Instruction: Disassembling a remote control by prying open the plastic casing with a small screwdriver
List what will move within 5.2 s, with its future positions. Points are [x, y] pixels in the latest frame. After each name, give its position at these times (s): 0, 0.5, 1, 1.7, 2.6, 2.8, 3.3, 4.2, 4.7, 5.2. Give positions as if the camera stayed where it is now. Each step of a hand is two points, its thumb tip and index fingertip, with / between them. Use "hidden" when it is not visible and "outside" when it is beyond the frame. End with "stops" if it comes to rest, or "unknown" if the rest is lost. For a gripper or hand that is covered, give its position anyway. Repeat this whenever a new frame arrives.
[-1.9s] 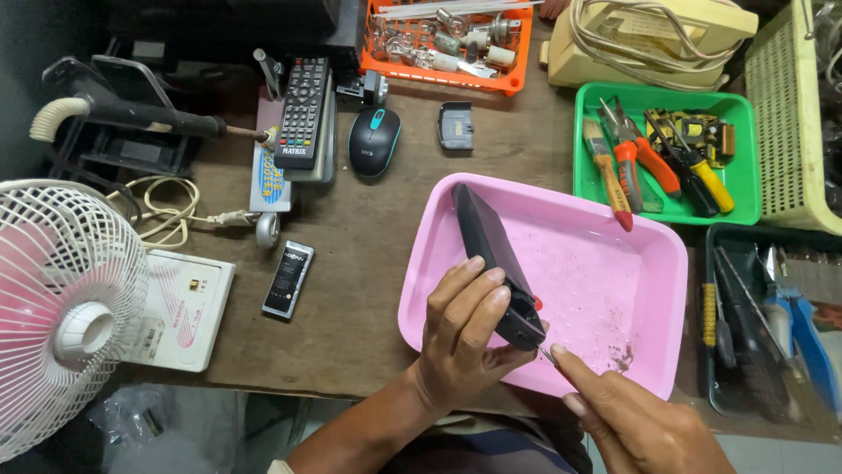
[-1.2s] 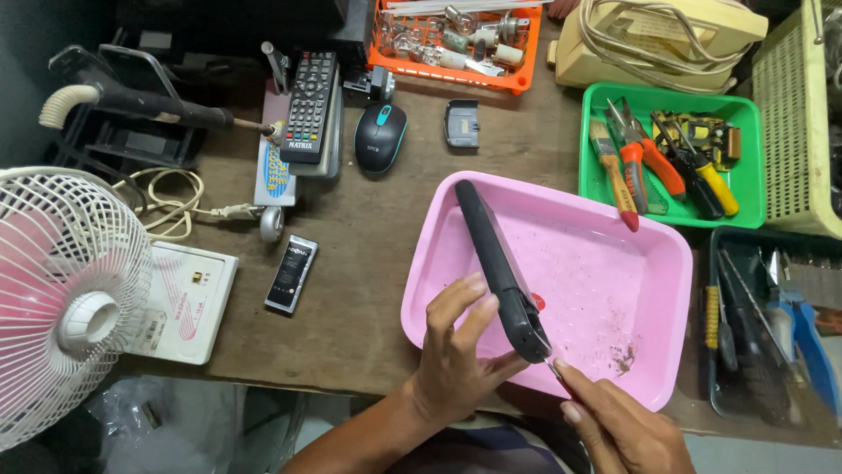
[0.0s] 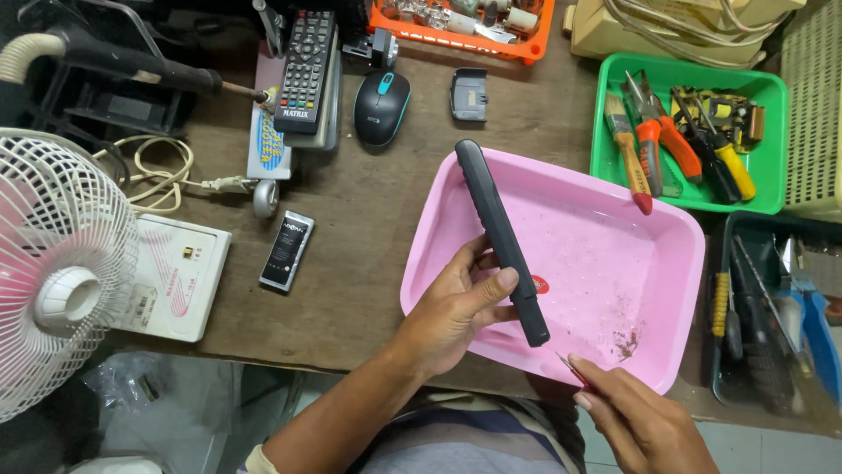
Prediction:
black remote control: [501, 241] [502, 238] [497, 236] [492, 230] [491, 209] [465, 208] [477, 243] [450, 228] [452, 228] [444, 228]
small red screwdriver: [584, 381] [585, 361] [562, 347] [560, 345] [584, 315] [543, 336] [542, 303] [530, 323] [527, 319] [524, 317]
left hand: [512, 274]/[513, 237] [517, 275]/[507, 230] [518, 282]/[491, 225] [542, 317]/[489, 218] [527, 300]/[473, 194] [515, 292]/[457, 197] [531, 334]/[462, 231] [485, 248]/[450, 221] [484, 251]/[453, 214] [481, 255]/[450, 220]
right hand: [583, 405]/[572, 358] [586, 391]/[577, 342] [563, 375]/[557, 323] [558, 369]/[553, 321] [573, 335]/[575, 308] [511, 372]/[540, 339] [511, 326]/[520, 301] [535, 341]/[519, 299] [534, 339]/[514, 300] [528, 338]/[511, 298]

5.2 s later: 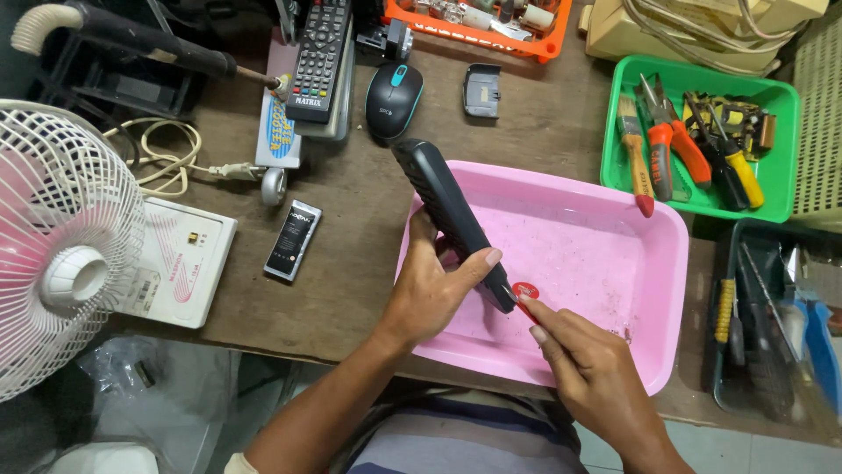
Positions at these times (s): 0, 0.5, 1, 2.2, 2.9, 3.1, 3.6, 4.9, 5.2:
black remote control: [455, 224] [456, 221] [459, 220] [462, 219] [464, 220] [463, 218] [464, 218] [520, 226] [550, 252]
small red screwdriver: [531, 316] [533, 319] [528, 315] hidden hidden hidden hidden [611, 219] [600, 224]
left hand: [492, 252]/[461, 216] [496, 265]/[457, 218] [499, 263]/[458, 209] [507, 267]/[463, 209] [506, 265]/[464, 206] [508, 263]/[466, 211] [508, 265]/[465, 209] [533, 305]/[512, 216] [544, 337]/[544, 216]
right hand: [536, 337]/[519, 296] [537, 338]/[522, 299] [538, 343]/[522, 293] [544, 344]/[522, 279] [547, 335]/[521, 280] [543, 337]/[521, 276] [545, 328]/[519, 277] [572, 283]/[587, 197] [565, 299]/[581, 193]

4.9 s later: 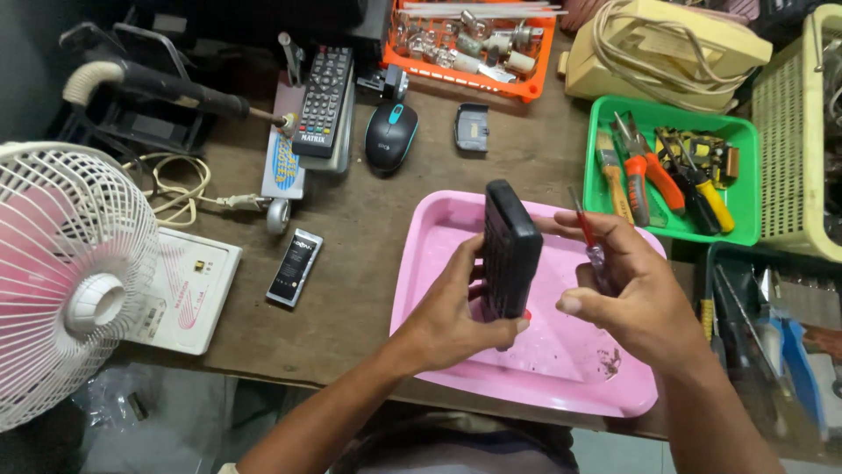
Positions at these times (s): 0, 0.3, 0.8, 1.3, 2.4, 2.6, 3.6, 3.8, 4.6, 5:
black remote control: [509, 250] [537, 274] [539, 294] [522, 281] [500, 250] [490, 245] [489, 239] [485, 238] [450, 227] [448, 232]
small red screwdriver: [591, 242] [581, 247] [578, 284] [581, 345] hidden hidden hidden hidden [520, 305] hidden
left hand: [523, 323]/[502, 241] [534, 354]/[530, 241] [556, 356]/[561, 244] [551, 319]/[513, 231] [538, 272]/[492, 191] [525, 259]/[481, 187] [516, 231]/[473, 169] [505, 216]/[461, 163] [463, 180]/[407, 140] [448, 173]/[400, 144]
right hand: [558, 302]/[569, 223] [552, 317]/[564, 219] [549, 349]/[562, 241] [586, 380]/[577, 311] [550, 323]/[552, 264] [536, 321]/[536, 265] [525, 325]/[526, 278] [522, 328]/[519, 281] [532, 337]/[519, 286] [516, 336]/[499, 284]

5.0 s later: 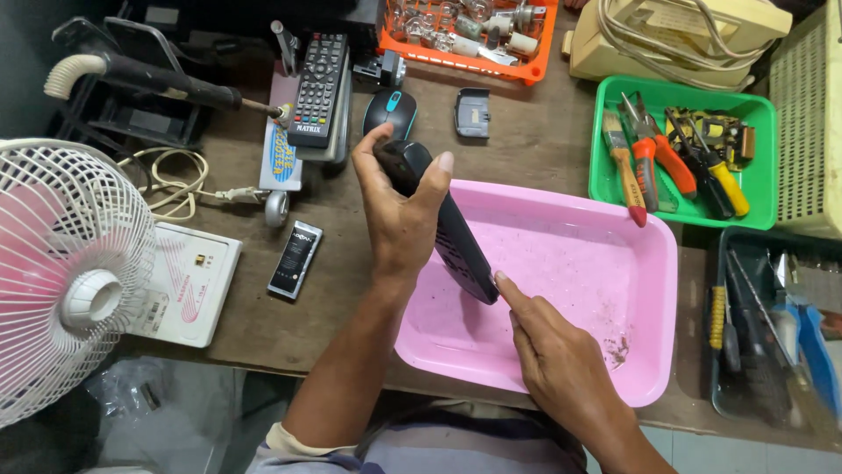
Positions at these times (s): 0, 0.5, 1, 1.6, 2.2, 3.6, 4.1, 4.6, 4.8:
left hand: [443, 160]/[394, 131] [444, 162]/[416, 136] [446, 160]/[416, 143] [446, 158]/[417, 140] [450, 157]/[416, 135] [464, 178]/[445, 167] [480, 188]/[442, 169] [488, 188]/[453, 176] [487, 189]/[448, 177]
right hand: [518, 326]/[499, 273] [519, 329]/[499, 275] [516, 326]/[494, 271] [517, 318]/[495, 268] [518, 316]/[500, 266] [528, 340]/[525, 282] [514, 343]/[506, 287] stops

